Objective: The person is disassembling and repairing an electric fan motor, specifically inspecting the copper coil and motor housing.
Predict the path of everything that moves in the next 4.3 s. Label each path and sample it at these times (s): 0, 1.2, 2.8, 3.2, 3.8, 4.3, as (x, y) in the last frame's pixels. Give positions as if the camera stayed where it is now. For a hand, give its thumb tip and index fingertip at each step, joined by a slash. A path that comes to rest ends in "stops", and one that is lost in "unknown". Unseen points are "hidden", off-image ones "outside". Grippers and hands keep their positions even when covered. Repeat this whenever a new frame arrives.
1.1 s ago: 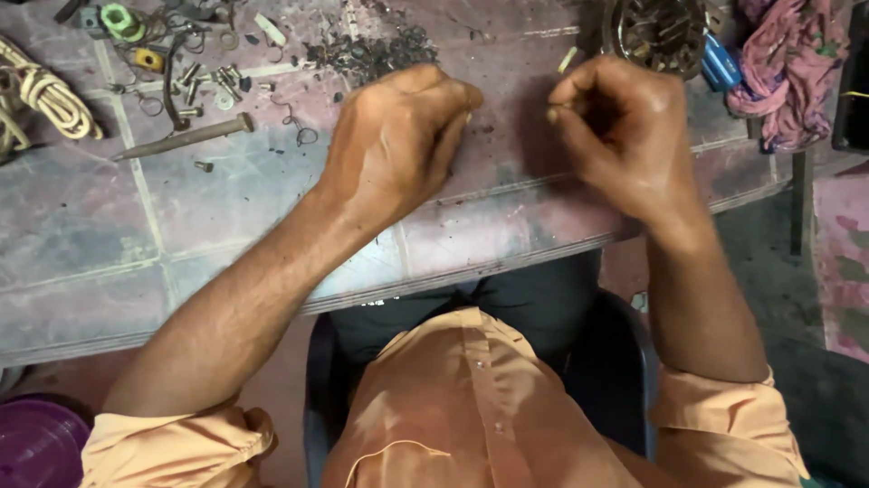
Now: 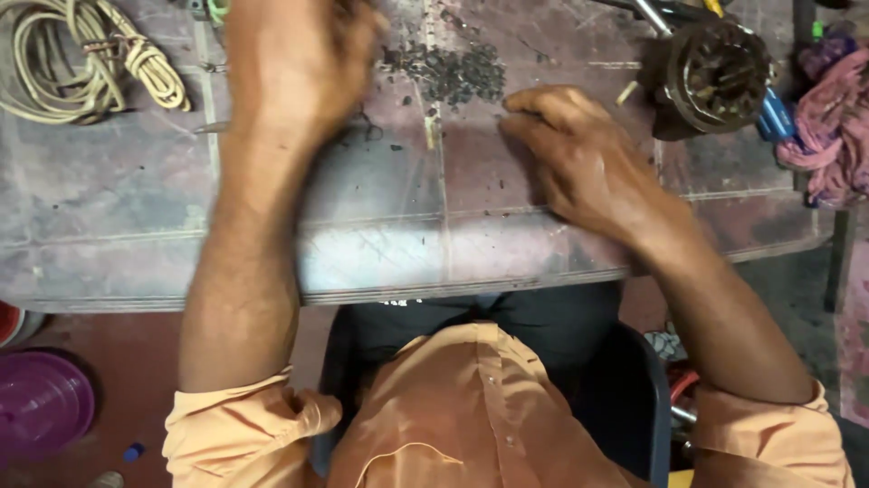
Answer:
tiny metal part: hidden (411, 57) (521, 100) (330, 14) hidden hidden
left hand: outside (357, 23)/(354, 21) (510, 85)/(520, 60) (313, 7)/(301, 1) (338, 1)/(316, 2) (357, 17)/outside
right hand: (530, 145)/(509, 124) (419, 63)/(407, 34) (618, 143)/(616, 132) (584, 127)/(575, 117) (419, 129)/(387, 68) (399, 75)/(406, 68)

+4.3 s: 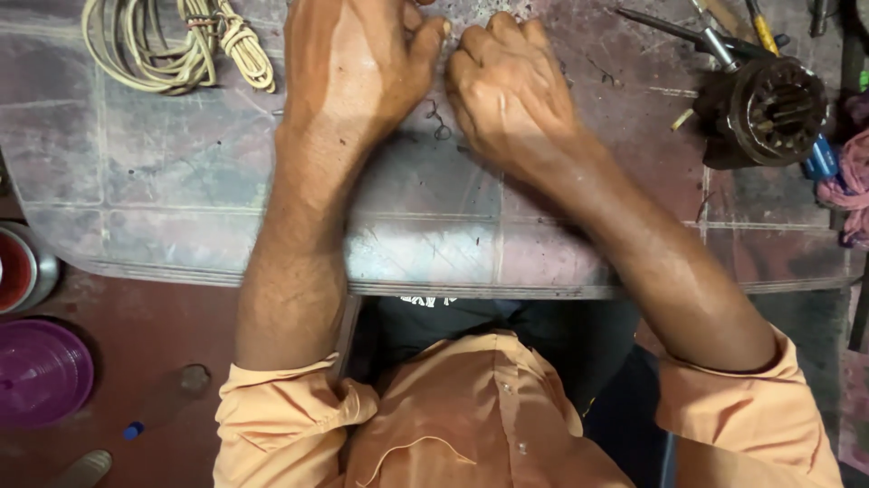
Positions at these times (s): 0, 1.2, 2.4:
left hand: (429, 27)/(407, 8) (443, 73)/(445, 60) (470, 83)/(469, 61)
right hand: (457, 84)/(464, 79) (582, 129)/(589, 105) (610, 132)/(605, 126)

